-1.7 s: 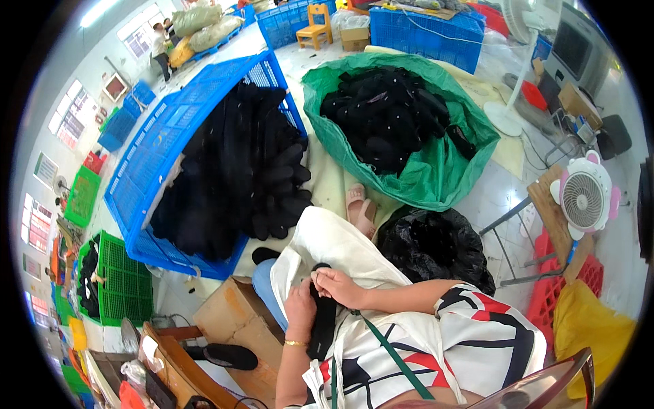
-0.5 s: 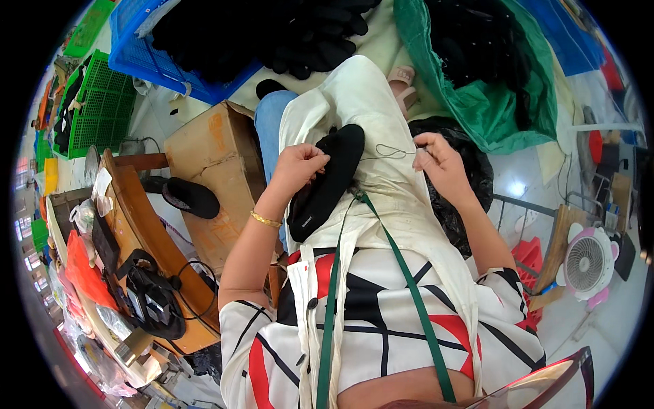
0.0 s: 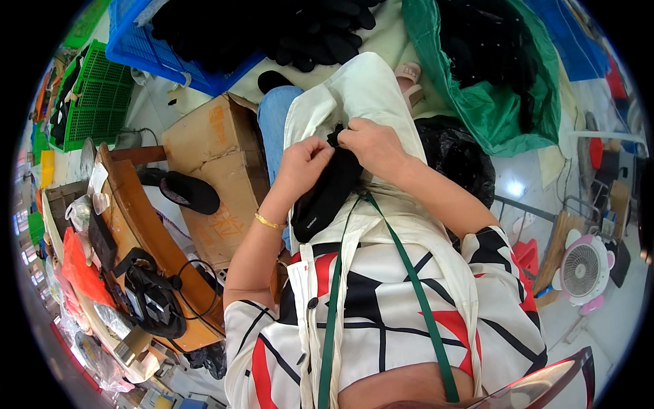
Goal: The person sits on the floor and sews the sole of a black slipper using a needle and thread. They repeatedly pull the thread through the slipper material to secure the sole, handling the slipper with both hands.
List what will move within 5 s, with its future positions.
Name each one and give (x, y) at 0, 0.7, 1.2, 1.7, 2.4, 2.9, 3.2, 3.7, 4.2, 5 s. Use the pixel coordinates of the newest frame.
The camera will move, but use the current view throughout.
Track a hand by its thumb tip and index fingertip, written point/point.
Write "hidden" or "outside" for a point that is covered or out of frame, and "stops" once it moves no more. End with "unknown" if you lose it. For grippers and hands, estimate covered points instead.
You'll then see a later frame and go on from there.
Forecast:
needle with black thread: (338, 137) (405, 123) (483, 133) (493, 134) (406, 132) (348, 160) (338, 143) (326, 140) (482, 83) (537, 89)
left hand: (329, 150)/(327, 152) (325, 150)/(326, 153) (325, 155)/(319, 162) (333, 146)/(318, 146) (324, 138)/(319, 135) (341, 147)/(339, 156) (328, 148)/(329, 154) (329, 146)/(330, 148) (332, 146)/(333, 149) (338, 143)/(330, 146)
right hand: (352, 144)/(349, 143) (413, 107)/(405, 110) (492, 132)/(493, 137) (500, 131)/(499, 134) (409, 140)/(407, 126) (353, 169)/(357, 164) (346, 146)/(348, 145) (336, 145)/(336, 141) (494, 80)/(491, 84) (539, 93)/(534, 92)

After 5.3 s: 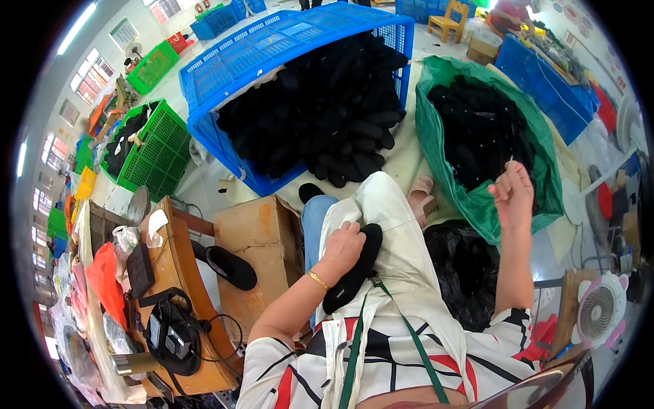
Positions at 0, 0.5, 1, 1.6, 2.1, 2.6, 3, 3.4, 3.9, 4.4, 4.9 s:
black slipper: (355, 271) (352, 271) (350, 272) (354, 271) (351, 273) (350, 273) (355, 271) (353, 262) (352, 237) (415, 193) hidden
needle with black thread: (511, 161) (410, 209) (373, 237) (371, 251) (366, 233) (367, 233) (383, 233) (412, 213) (389, 220) (413, 208) (433, 198)
small metal thread snips: (374, 279) (374, 279) (374, 279) (368, 258) (364, 240) (360, 248) (384, 261) (373, 279) stops
left hand: (361, 240)/(357, 243) (352, 236)/(349, 237) (350, 235)/(349, 237) (352, 236)/(351, 237) (352, 238)/(351, 240) (350, 236)/(350, 239) (362, 254)/(359, 256) (360, 256)/(353, 253) (350, 246)/(348, 251) (349, 241)/(347, 237) (321, 238)/(314, 240)
right hand: (513, 164)/(508, 166) (414, 213)/(413, 209) (368, 254)/(382, 249) (379, 260)/(383, 255) (366, 243)/(373, 240) (363, 254)/(368, 246) (382, 249)/(386, 245) (416, 221)/(408, 217) (374, 231)/(387, 235) (455, 191)/(445, 200) (437, 201)/(433, 197)

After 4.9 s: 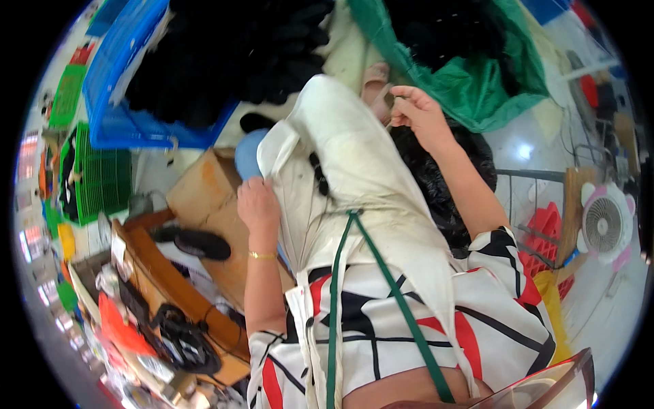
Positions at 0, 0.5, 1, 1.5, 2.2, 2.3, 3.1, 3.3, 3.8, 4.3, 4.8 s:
needle with black thread: (390, 95) (360, 141) (357, 153) (334, 167) (331, 194) (333, 197) (325, 220) (325, 228) (327, 231) (334, 236) (332, 227)
black bow with silver center: hidden (322, 178) (330, 179) (315, 183) (324, 211) (325, 216) (323, 230) (325, 235) (327, 238) (336, 244) (341, 244)
left hand: (269, 182)/(262, 188) (302, 173)/(298, 172) (319, 165)/(318, 166) (313, 192)/(307, 188) (320, 221)/(325, 215) (319, 222)/(322, 216) (315, 235)/(312, 224) (316, 239)/(314, 228) (317, 242)/(316, 232) (326, 248)/(323, 240) (333, 246)/(329, 238)
right hand: (398, 99)/(391, 93) (366, 139)/(361, 142) (362, 156)/(354, 151) (324, 186)/(323, 179) (332, 214)/(329, 212) (336, 221)/(332, 221) (337, 217)/(333, 216) (341, 222)/(334, 223) (346, 225)/(336, 227) (341, 237)/(343, 239) (337, 239)/(327, 224)

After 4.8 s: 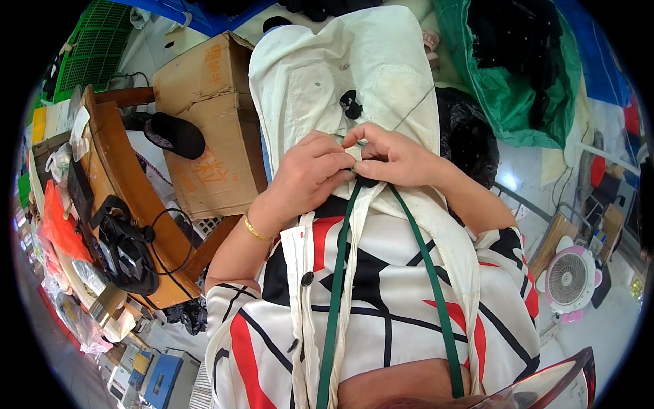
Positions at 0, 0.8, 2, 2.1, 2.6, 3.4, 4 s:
black slipper: (175, 135) (175, 135) (178, 120) (192, 91) (345, 65) (300, 113) (302, 109)
needle with black thread: (355, 153) (412, 95) (347, 85) (340, 79) (412, 41) (343, 95) (327, 105)
black bow with silver center: (360, 176) (336, 121) (324, 92) (318, 85) (375, 31) hidden hidden
left hand: (349, 175)/(351, 163) (325, 127)/(326, 118) (191, 104)/(183, 121) (207, 71)/(197, 95) (326, 81)/(313, 97) (312, 103)/(314, 101) (317, 105)/(313, 101)
right hand: (357, 168)/(348, 148) (422, 95)/(417, 102) (340, 100)/(343, 94) (337, 99)/(341, 91) (383, 63)/(405, 51) (349, 106)/(344, 103) (341, 113)/(338, 113)

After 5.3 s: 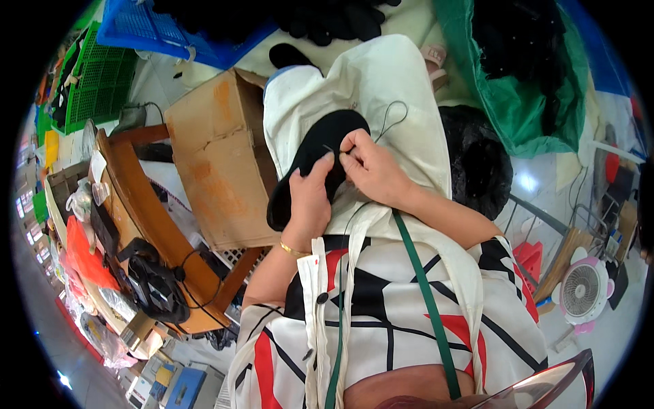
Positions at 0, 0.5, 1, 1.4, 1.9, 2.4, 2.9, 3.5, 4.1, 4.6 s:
black slipper: (316, 166) (306, 171) (346, 123) (355, 131) (354, 129) stops
needle with black thread: (331, 149) (351, 140) (448, 100) (562, 123) (551, 115) (358, 153) (356, 157) (356, 160) (370, 162) (372, 163)
black bow with silver center: hidden hidden hidden (344, 141) (343, 154) (348, 154) (348, 155) (351, 159) (363, 157) (366, 159)
left hand: (330, 158)/(331, 155) (351, 169)/(348, 170) (350, 165)/(338, 151) (355, 145)/(343, 140) (351, 157)/(345, 148) (343, 150)/(348, 151) (340, 148)/(345, 153) (345, 152)/(345, 150) (361, 162)/(357, 156) (363, 164)/(361, 157)
right hand: (344, 158)/(346, 151) (352, 146)/(353, 144) (472, 83)/(470, 89) (561, 123)/(556, 126) (550, 115)/(548, 113) (369, 158)/(364, 154) (370, 164)/(364, 159) (368, 166)/(364, 163) (371, 166)/(371, 167) (373, 168)/(372, 168)

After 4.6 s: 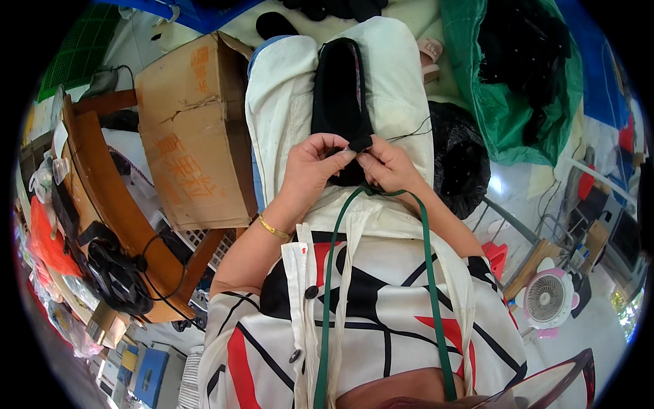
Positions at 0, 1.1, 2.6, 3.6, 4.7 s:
needle with black thread: (358, 151) (345, 143) (585, 140) (352, 149) (351, 88)
black bow with silver center: (353, 147) (344, 148) (344, 162) (346, 158) (341, 162)
left hand: (350, 153)/(348, 144) (341, 155)/(341, 148) (343, 164)/(347, 156) (339, 170)/(349, 161) (337, 165)/(344, 155)
right hand: (359, 157)/(357, 157) (343, 160)/(342, 142) (597, 147)/(592, 146) (365, 153)/(360, 148) (352, 81)/(349, 98)

